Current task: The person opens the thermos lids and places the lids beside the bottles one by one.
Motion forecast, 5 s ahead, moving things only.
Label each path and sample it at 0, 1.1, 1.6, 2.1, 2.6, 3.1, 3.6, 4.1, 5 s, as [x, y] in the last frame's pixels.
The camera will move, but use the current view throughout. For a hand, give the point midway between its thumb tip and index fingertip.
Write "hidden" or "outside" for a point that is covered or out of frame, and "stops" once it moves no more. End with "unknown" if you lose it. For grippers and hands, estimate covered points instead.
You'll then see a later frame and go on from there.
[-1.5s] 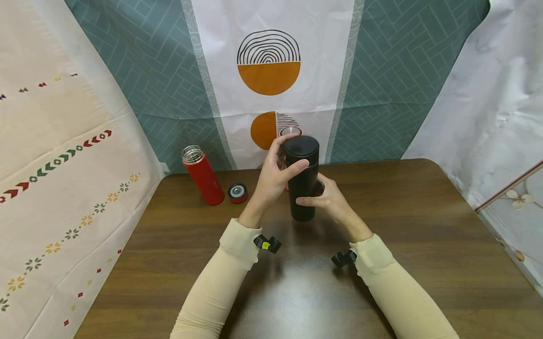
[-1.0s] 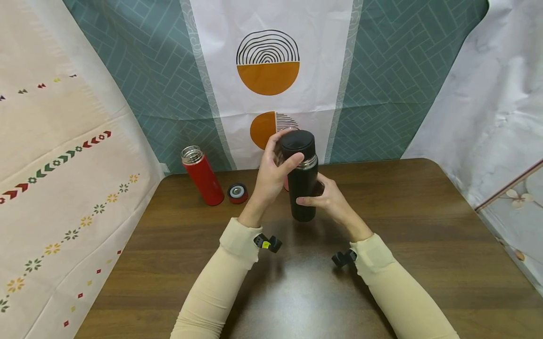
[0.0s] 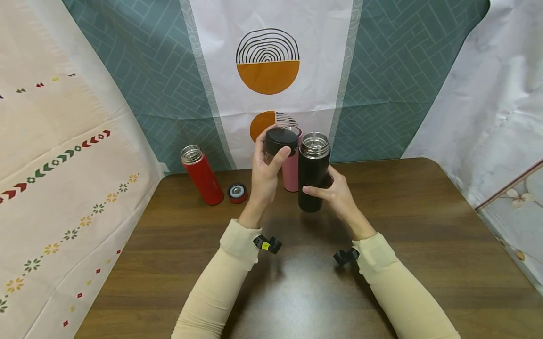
black thermos bottle: [312, 176] [324, 167] [339, 157] [356, 156] [376, 152] [388, 154] [391, 158] stops
black thermos lid: [282, 141] [288, 161] [297, 165] [314, 169] [330, 170] [347, 178] stops
left hand: [278, 136] [293, 155] [299, 165] [319, 169] [338, 168] [353, 176] [357, 182] [357, 182] [356, 162]
right hand: [305, 176] [317, 168] [333, 160] [352, 157] [372, 153] [385, 153] [387, 156] [388, 159] [402, 144]

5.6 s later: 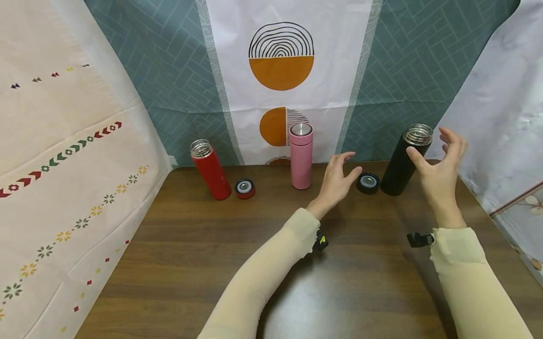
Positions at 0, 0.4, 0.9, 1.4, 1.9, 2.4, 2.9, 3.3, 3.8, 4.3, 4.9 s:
left hand: [356, 160] [343, 161] [310, 158] [298, 159] [287, 161] [283, 159] [286, 156] [289, 153] [295, 152] [296, 152] [302, 154]
right hand: [422, 136] [409, 139] [376, 149] [359, 151] [345, 158] [334, 160] [326, 158] [320, 153] [317, 145] [314, 141] [314, 142]

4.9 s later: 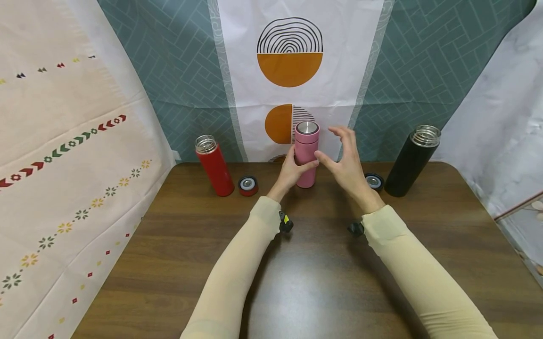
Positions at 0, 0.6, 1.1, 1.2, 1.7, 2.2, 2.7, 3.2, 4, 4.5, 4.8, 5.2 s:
pink thermos bottle: [306, 165] [307, 166] [306, 170] [306, 173] [306, 183] [306, 193] [307, 200] [309, 205] [307, 209] [309, 212] [307, 205] [306, 205]
pink lid with steel top: [307, 132] [308, 133] [305, 136] [305, 138] [309, 146] [313, 157] [314, 162] [313, 168] [315, 173] [316, 175] [310, 165] [311, 168]
left hand: [307, 152] [308, 153] [307, 156] [307, 157] [307, 169] [309, 179] [310, 186] [312, 191] [311, 198] [312, 203] [311, 192] [311, 193]
right hand: [320, 141] [320, 141] [318, 142] [317, 141] [310, 145] [305, 153] [305, 161] [305, 168] [305, 173] [305, 177] [305, 167] [305, 168]

